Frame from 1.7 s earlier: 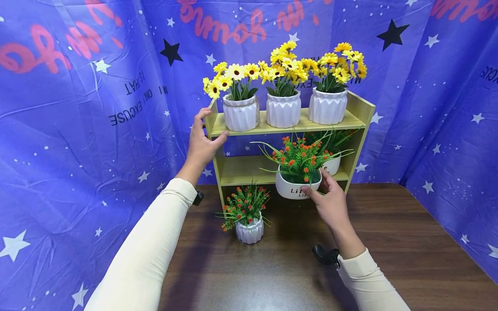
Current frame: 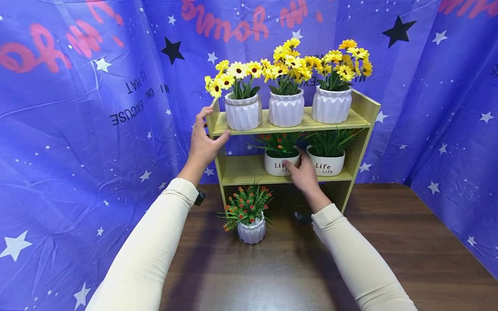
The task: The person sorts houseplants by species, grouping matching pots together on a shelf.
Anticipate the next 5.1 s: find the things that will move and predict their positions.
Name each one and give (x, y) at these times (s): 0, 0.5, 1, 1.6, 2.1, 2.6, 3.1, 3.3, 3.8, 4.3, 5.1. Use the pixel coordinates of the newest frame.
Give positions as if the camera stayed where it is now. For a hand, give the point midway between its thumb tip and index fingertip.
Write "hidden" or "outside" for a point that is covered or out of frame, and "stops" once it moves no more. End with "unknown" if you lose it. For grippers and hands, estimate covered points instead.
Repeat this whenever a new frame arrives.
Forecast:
white ribbed pot with orange flowers: (251, 221) (251, 221) (251, 221) (251, 221) (251, 221) (249, 221) (249, 222) (248, 222) (249, 222) (251, 219) (256, 191)
right hand: (292, 154) (293, 153) (294, 176) (273, 210) (260, 221) (255, 223) (253, 223) (252, 223) (253, 223) (255, 220) (261, 194)

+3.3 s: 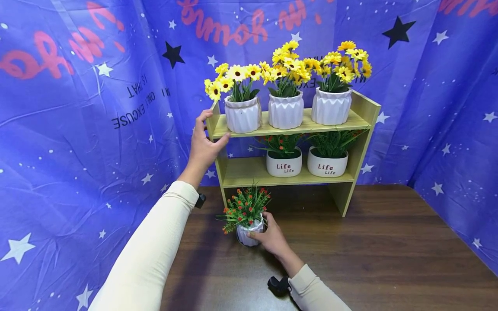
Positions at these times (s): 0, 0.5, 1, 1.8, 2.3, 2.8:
white ribbed pot with orange flowers: (249, 224) (250, 224) (252, 221) (256, 193) (249, 171) (245, 164)
right hand: (253, 225) (253, 225) (256, 222) (261, 196) (254, 172) (249, 164)

